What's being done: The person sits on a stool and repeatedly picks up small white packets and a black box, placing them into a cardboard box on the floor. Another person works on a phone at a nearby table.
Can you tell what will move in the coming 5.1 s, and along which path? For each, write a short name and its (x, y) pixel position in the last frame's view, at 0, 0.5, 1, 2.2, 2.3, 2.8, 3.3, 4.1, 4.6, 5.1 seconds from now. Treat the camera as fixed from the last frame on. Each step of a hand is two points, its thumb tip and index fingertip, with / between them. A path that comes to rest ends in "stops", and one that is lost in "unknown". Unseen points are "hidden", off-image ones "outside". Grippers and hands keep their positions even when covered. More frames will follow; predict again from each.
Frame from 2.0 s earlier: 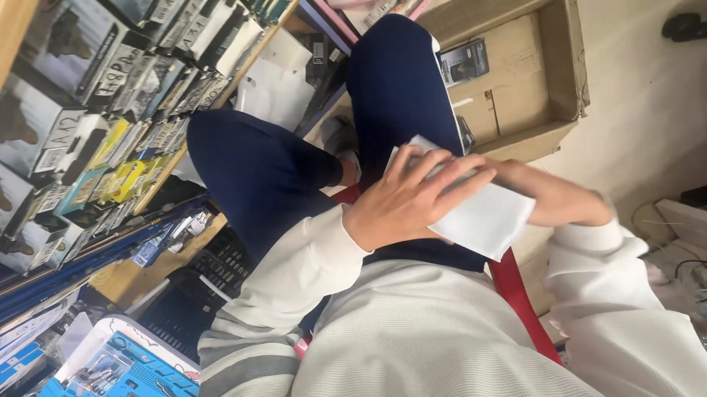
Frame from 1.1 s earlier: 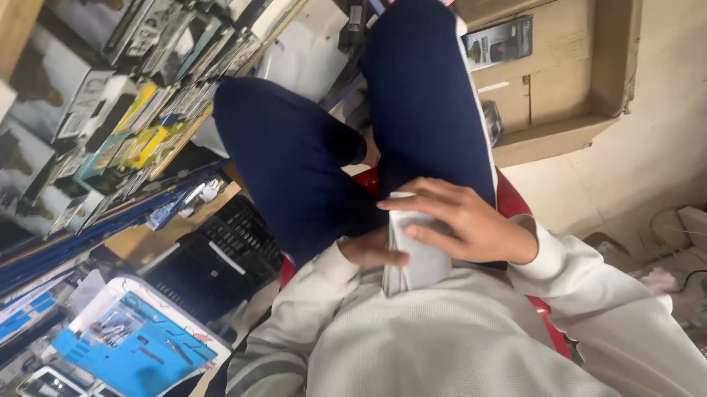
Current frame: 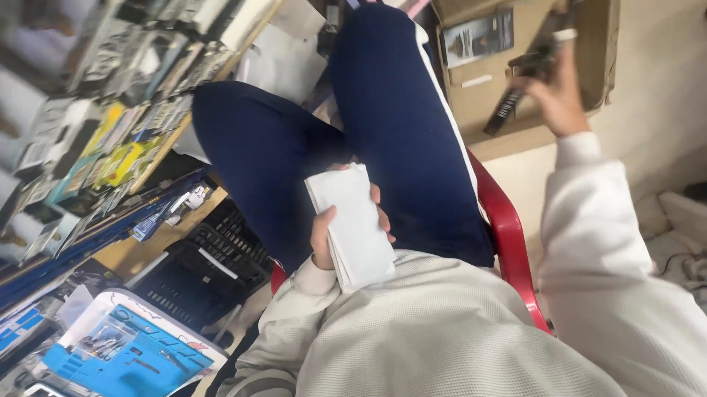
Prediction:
stack of white packets: (351, 227) (247, 244) (231, 246) hidden hidden hidden hidden hidden hidden hidden
black screen protector box: (528, 72) (368, 276) (299, 285) (278, 285) (271, 286) (282, 280) (160, 346) (57, 320) hidden hidden
left hand: (337, 208)/(349, 177) (200, 237)/(191, 207) (202, 240)/(184, 216) (217, 285)/(202, 277) (218, 278)/(208, 268) (248, 276)/(236, 262) (180, 344)/(145, 335) (69, 315)/(45, 336) (57, 247)/(27, 247) (149, 214)/(112, 210)
right hand: (513, 82)/(541, 34) (357, 283)/(324, 210) (309, 304)/(271, 246) (317, 207)/(297, 214) (292, 226)/(274, 229) (301, 239)/(287, 211) (221, 304)/(194, 250) (236, 209)/(241, 198) (244, 205)/(249, 192) outside

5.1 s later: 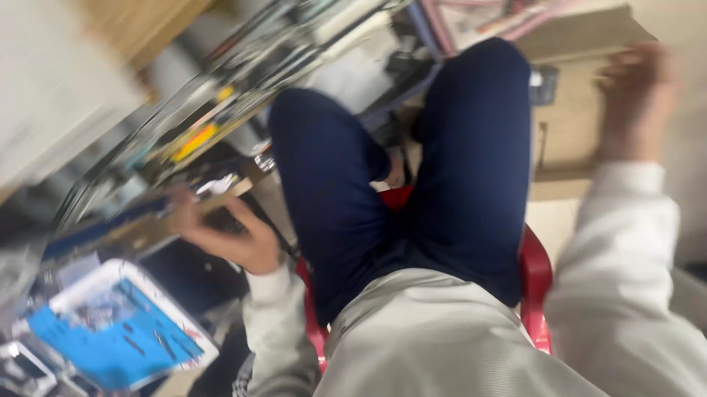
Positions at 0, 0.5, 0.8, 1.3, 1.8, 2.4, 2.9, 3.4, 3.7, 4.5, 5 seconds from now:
black screen protector box: (541, 85) (541, 85) (544, 69) (609, 71) (644, 108) (510, 151) (568, 140) (646, 84) (573, 125) (553, 205) (530, 300)
stack of white packets: hidden hidden hidden hidden hidden hidden (449, 141) (441, 126) (436, 160) (415, 231) (399, 284)
left hand: (231, 195)/(199, 186) (357, 169)/(337, 141) (361, 161)/(339, 138) (356, 169)/(335, 143) (467, 201)/(460, 156) (416, 150)/(410, 130) (417, 150)/(414, 124) (400, 148)/(393, 126) (399, 152)/(400, 125) (412, 212)/(456, 185) (413, 289)/(413, 242)
right hand: (646, 54)/(632, 54) (491, 107)/(485, 115) (503, 85)/(495, 89) (576, 94)/(570, 91) (564, 160)/(555, 125) (461, 169)/(497, 136) (532, 160)/(585, 138) (623, 117)/(630, 104) (555, 139)/(554, 145) (540, 160)/(538, 157) (412, 278)/(411, 243)

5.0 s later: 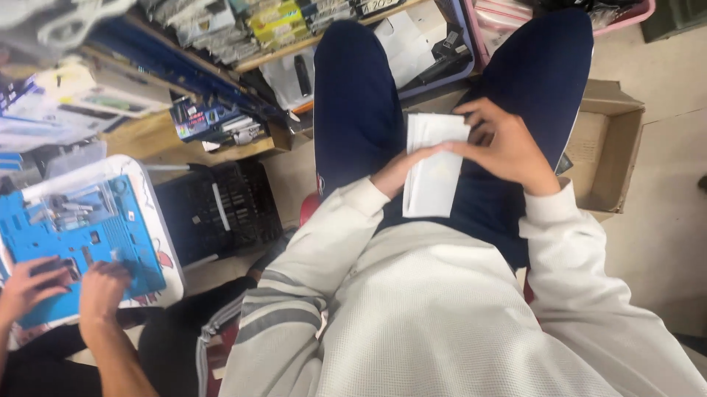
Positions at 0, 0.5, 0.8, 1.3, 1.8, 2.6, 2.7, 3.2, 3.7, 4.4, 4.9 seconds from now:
stack of white packets: (433, 165) (408, 159) (409, 157) (409, 162) (413, 166) (419, 170) (419, 170) (421, 165) (421, 169) (417, 177) (414, 171)
single white packet sleeve: hidden (445, 136) (434, 150) (431, 163) (437, 171) (448, 158) (442, 168) (446, 164) (443, 167) (427, 158) (415, 150)
black screen protector with gold logo: hidden hidden hidden hidden hidden hidden hidden (474, 125) (493, 110) (461, 124) (440, 117)
left hand: (456, 145)/(448, 143) (423, 133)/(408, 118) (425, 140)/(417, 120) (429, 147)/(413, 121) (442, 165)/(417, 123) (444, 169)/(447, 157) (445, 169)/(448, 157) (442, 166)/(445, 160) (442, 169)/(445, 160) (426, 152)/(433, 157) (411, 141)/(419, 155)
right hand: (451, 150)/(458, 114) (486, 105)/(486, 93) (470, 112)/(465, 105) (455, 129)/(457, 126) (458, 131)/(461, 133) (470, 117)/(471, 119) (461, 126)/(462, 127) (475, 115)/(473, 116) (513, 99)/(503, 99) (484, 107)/(493, 81) (429, 171)/(407, 147)

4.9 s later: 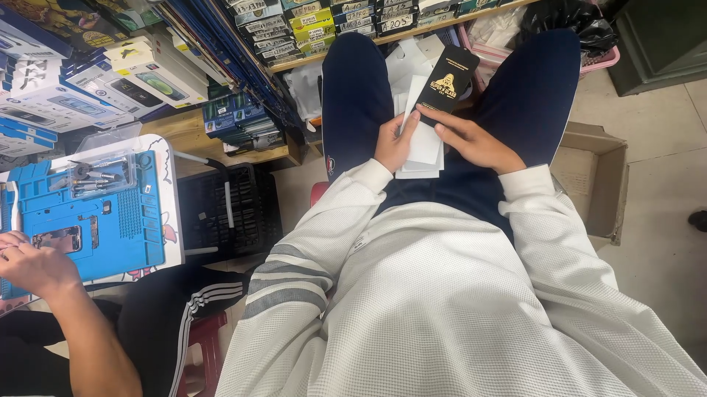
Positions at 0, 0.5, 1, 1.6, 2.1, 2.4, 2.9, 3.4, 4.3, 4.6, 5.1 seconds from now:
stack of white packets: (420, 143) (422, 150) (421, 147) (420, 148) (418, 145) (421, 147) (426, 151) (422, 131) (418, 131) (422, 122) (425, 135)
single white packet sleeve: (422, 124) (428, 133) (424, 128) (426, 129) (421, 125) (425, 127) (427, 130) (432, 150) (432, 150) (429, 149) (629, 106)
black screen protector with gold logo: (444, 85) (456, 99) (451, 89) (452, 93) (444, 86) (449, 89) (462, 100) (498, 72) (455, 96) hidden hidden
left hand: (419, 112)/(425, 131) (432, 119)/(434, 140) (424, 115)/(427, 136) (425, 119)/(431, 125) (420, 110)/(427, 127) (425, 114)/(429, 134) (435, 130)/(436, 128) (434, 126)/(438, 125) (436, 124)/(442, 125) (429, 119)/(435, 117) (424, 115)/(436, 116)
right hand: (435, 123)/(416, 108) (479, 86)/(484, 55) (440, 122)/(422, 107) (458, 101)/(456, 70) (440, 133)/(423, 123) (462, 101)/(459, 76) (463, 101)/(457, 86) (498, 78)/(500, 71) (453, 110)/(470, 66) (440, 129)/(437, 112) (646, 134)/(662, 129)

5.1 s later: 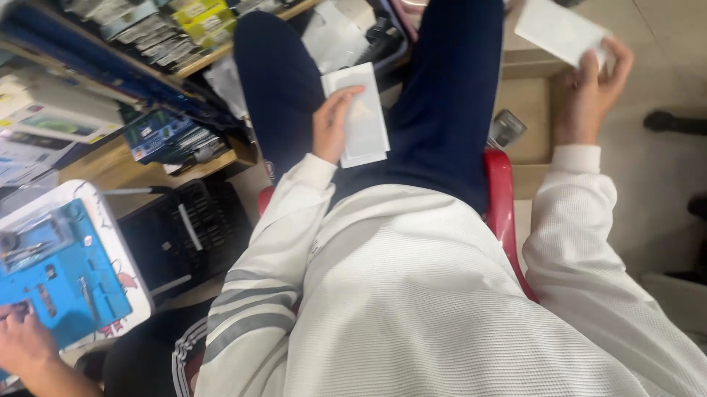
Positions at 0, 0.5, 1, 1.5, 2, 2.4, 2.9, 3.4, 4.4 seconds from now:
stack of white packets: (358, 115) (362, 115) (363, 116) (362, 119) (362, 118) (363, 115) (367, 126) stops
single white packet sleeve: (561, 31) (525, 162) hidden hidden hidden hidden hidden hidden hidden
left hand: (349, 94)/(363, 91) (354, 95)/(368, 92) (354, 97)/(369, 93) (354, 104)/(369, 93) (359, 106)/(368, 97) (358, 101)/(347, 77) (374, 113)/(372, 104) (374, 112)/(376, 107) (378, 115)/(377, 111)
right hand: (583, 58)/(598, 49) (529, 170)/(532, 167) (491, 161)/(494, 158) (492, 146)/(501, 138) (440, 22)/(436, 20) (393, 66)/(393, 47) (401, 54)/(394, 61) (389, 67)/(382, 82) (420, 32)/(410, 40)

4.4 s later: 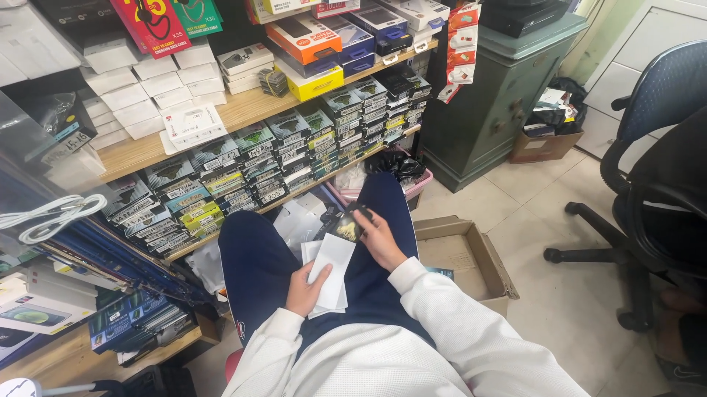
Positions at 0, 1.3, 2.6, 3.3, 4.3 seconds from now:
black screen protector with gold logo: (348, 225) (325, 233) (333, 236) (317, 231) (330, 235)
left hand: (332, 264)/(332, 263) (315, 261)/(321, 265) (319, 263)/(325, 265) (308, 258)/(315, 259) (317, 260)/(322, 263)
right hand: (351, 210)/(345, 214) (324, 262)/(305, 251) (335, 235)/(322, 225) (325, 266)/(307, 254) (338, 228)/(336, 204)

